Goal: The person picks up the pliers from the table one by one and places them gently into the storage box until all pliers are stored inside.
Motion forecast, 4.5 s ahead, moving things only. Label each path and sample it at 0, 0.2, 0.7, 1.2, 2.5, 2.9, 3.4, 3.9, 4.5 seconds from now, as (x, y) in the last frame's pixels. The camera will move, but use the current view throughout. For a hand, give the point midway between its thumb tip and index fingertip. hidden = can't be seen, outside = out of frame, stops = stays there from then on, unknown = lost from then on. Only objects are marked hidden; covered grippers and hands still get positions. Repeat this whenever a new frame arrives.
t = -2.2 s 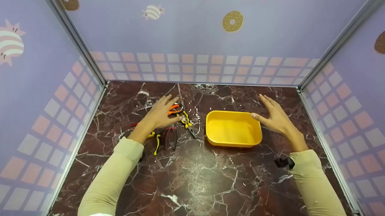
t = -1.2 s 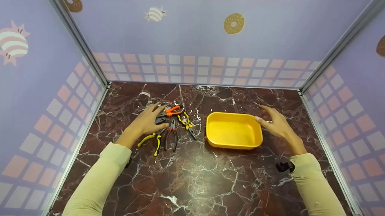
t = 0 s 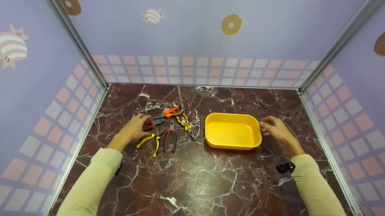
right hand: (258, 119) (258, 121) (257, 124) stops

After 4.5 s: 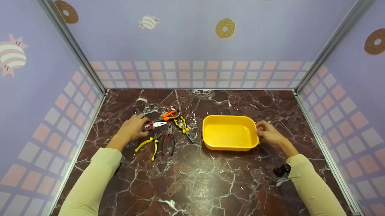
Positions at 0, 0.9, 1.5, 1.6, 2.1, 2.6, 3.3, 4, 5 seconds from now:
red and black combination pliers: (152, 125) (174, 122) (186, 119) (187, 119) (196, 118) (207, 118) (218, 120) (229, 124) (230, 132)
left hand: (148, 125) (170, 120) (182, 119) (183, 118) (192, 118) (203, 117) (214, 118) (223, 123) (225, 131)

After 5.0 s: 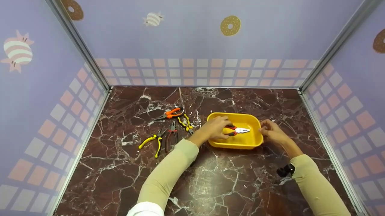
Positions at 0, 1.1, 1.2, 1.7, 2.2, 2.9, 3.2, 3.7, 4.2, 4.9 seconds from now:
red and black combination pliers: (233, 130) (232, 137) stops
left hand: (229, 129) (227, 136) (227, 137) (227, 137) (227, 137) (228, 136) (230, 134) (224, 127) (209, 119) (199, 118)
right hand: (256, 126) (256, 125) (255, 124) (253, 120) stops

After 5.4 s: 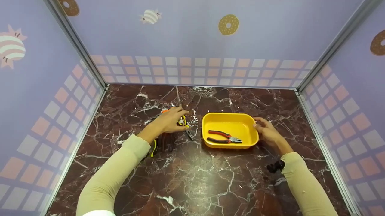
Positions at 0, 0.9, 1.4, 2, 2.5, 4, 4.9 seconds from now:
yellow-handled needle-nose pliers: (154, 143) (154, 143) (154, 143) (154, 143) (154, 143) (153, 136) (151, 133)
left hand: (187, 118) (170, 116) (165, 119) (159, 126) (156, 131) (151, 137) (145, 134)

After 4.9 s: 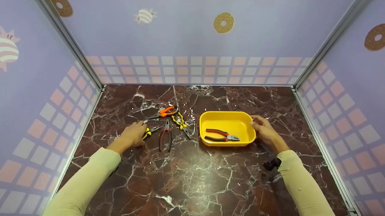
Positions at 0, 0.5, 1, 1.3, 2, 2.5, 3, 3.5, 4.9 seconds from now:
yellow-handled needle-nose pliers: (147, 132) (149, 129) (155, 126) (162, 125) (174, 124) (183, 121) (189, 119) (196, 117) (213, 116)
left hand: (143, 134) (143, 132) (150, 129) (159, 126) (171, 124) (179, 121) (185, 120) (193, 118) (208, 117)

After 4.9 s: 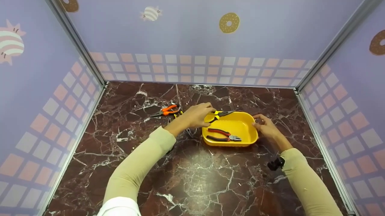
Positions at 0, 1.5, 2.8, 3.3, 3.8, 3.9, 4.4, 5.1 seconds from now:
yellow-handled needle-nose pliers: (217, 115) (222, 121) (222, 125) stops
left hand: (211, 116) (217, 120) (217, 124) (218, 125) (220, 125) (220, 125) (220, 123) (215, 121)

